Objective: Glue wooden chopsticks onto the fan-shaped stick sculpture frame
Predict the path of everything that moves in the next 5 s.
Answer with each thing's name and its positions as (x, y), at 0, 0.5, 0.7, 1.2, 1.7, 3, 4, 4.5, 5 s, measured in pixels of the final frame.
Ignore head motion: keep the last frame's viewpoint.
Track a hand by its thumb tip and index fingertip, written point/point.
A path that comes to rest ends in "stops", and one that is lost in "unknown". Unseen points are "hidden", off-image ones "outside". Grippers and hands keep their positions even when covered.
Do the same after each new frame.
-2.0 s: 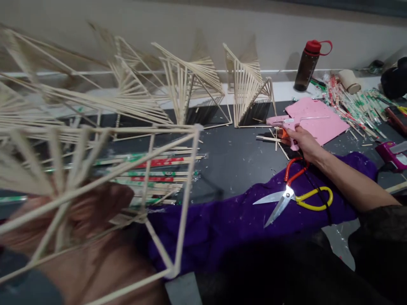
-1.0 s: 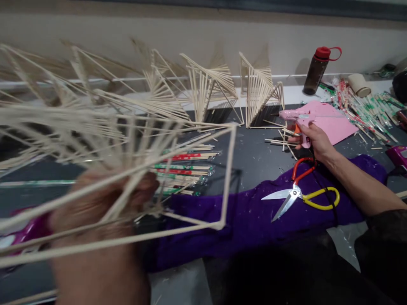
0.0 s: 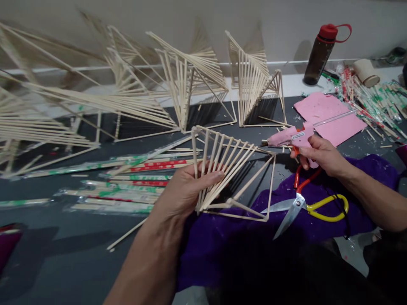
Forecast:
pink hot glue gun: (295, 138) (294, 139) (294, 139) (294, 139) (294, 139) (294, 140) (352, 124) (370, 127) hidden
right hand: (297, 149)/(295, 149) (296, 152)/(295, 151) (295, 153)/(296, 152) (295, 153)/(296, 153) (295, 153)/(296, 153) (295, 155)/(300, 157) (349, 129)/(354, 130) (365, 129)/(367, 130) unknown

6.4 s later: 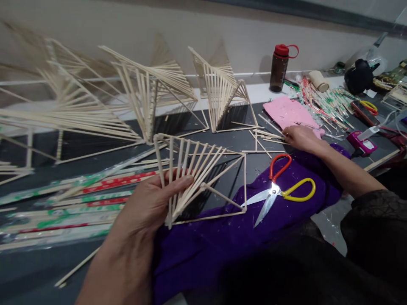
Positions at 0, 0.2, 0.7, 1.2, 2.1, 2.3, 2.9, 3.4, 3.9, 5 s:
short wooden chopstick: hidden hidden hidden (280, 137) (256, 123) (240, 131) (224, 138) (192, 173) (166, 194) (272, 153)
left hand: (200, 184)/(189, 177) (200, 183)/(190, 177) (199, 183)/(190, 176) (201, 183)/(190, 178) (197, 186)/(192, 180) (196, 188)/(193, 181) (194, 189)/(193, 182) (191, 186)/(192, 184) (185, 194)/(191, 185) (193, 192)/(191, 181)
right hand: (287, 139)/(284, 138) (282, 145)/(280, 144) (287, 145)/(285, 146) (284, 140)/(279, 141) (271, 138)/(273, 137) (247, 143)/(249, 144) (233, 146)/(230, 150) (229, 152)/(221, 157) (216, 155)/(207, 164) (291, 154)/(288, 157)

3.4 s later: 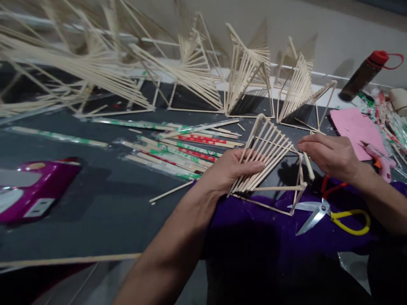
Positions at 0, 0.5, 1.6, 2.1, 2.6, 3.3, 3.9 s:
short wooden chopstick: (308, 165) (288, 177) (345, 166) (353, 172) stops
wooden chopstick: hidden hidden hidden hidden (339, 152) (349, 122) (281, 154)
left hand: (269, 169)/(263, 165) (265, 174)/(263, 166) (262, 173)/(259, 161) (265, 172)/(259, 160) unknown
right hand: (308, 150)/(295, 151) (297, 149)/(281, 153) (350, 173)/(343, 174) (342, 160)/(337, 161) (349, 160)/(345, 161) (350, 139)/(346, 141) (325, 150)/(310, 151)

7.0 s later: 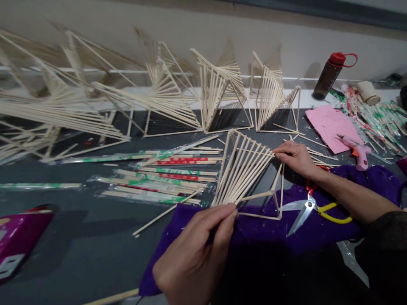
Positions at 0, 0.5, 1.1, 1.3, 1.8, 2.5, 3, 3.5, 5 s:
wooden chopstick: (254, 179) (257, 177) (259, 178) (259, 179) (259, 177) (261, 178) (257, 181) (257, 180) (274, 222)
left hand: (230, 213)/(236, 210) (232, 214)/(234, 203) (231, 211)/(238, 207) (234, 210)/(238, 209) (233, 211)/(238, 209) (233, 206)/(237, 204) (235, 204)/(238, 200) (233, 202)/(238, 200) (224, 264)/(227, 254)
right hand: (277, 155)/(270, 156) (279, 154)/(273, 153) (283, 150)/(277, 150) (282, 151)/(277, 151) (283, 150)/(276, 150) (283, 151)/(284, 153) (283, 153)/(283, 155) (281, 154)/(282, 157) (323, 118)/(327, 121)

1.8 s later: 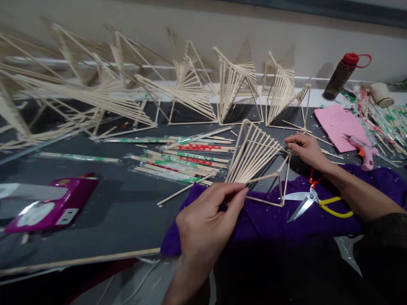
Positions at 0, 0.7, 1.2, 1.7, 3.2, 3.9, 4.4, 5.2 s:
wooden chopstick: (265, 166) (267, 166) (263, 169) (263, 168) (276, 197) (331, 284) (314, 293) (301, 252)
left hand: (241, 190)/(245, 189) (241, 187)/(245, 186) (243, 186)/(245, 184) (241, 183)/(245, 183) (235, 221)/(237, 216) (328, 278)/(326, 265) (321, 254)/(312, 245) (304, 261)/(301, 255)
right hand: (289, 145)/(283, 144) (289, 145)/(289, 147) (288, 147)/(289, 149) (287, 147)/(288, 150) (328, 113)/(331, 116) outside/(340, 301) (329, 264)/(321, 266) (306, 255)/(299, 253)

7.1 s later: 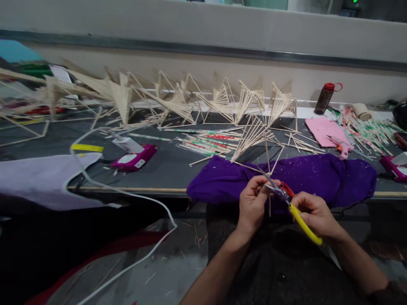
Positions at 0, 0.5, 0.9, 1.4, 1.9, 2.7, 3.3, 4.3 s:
wooden chopstick: (270, 202) (275, 178) (282, 172) (269, 170) (274, 173) (281, 188) (285, 189) (288, 192)
scissors with red and yellow handles: (284, 196) (283, 195) (288, 195) (311, 194) (305, 196) (297, 202) stops
left hand: (274, 181)/(271, 184) (277, 180)/(274, 185) (286, 176)/(280, 180) (272, 175)/(268, 177) (277, 179)/(273, 181) (276, 196)/(279, 197) (278, 197)/(282, 197) (279, 198)/(287, 202)
right hand: (292, 221)/(293, 216) (285, 217)/(282, 202) (285, 217)/(284, 183) (298, 206)/(297, 180) (305, 214)/(298, 187) (298, 214)/(287, 199) (303, 214)/(292, 195) (303, 217)/(290, 198)

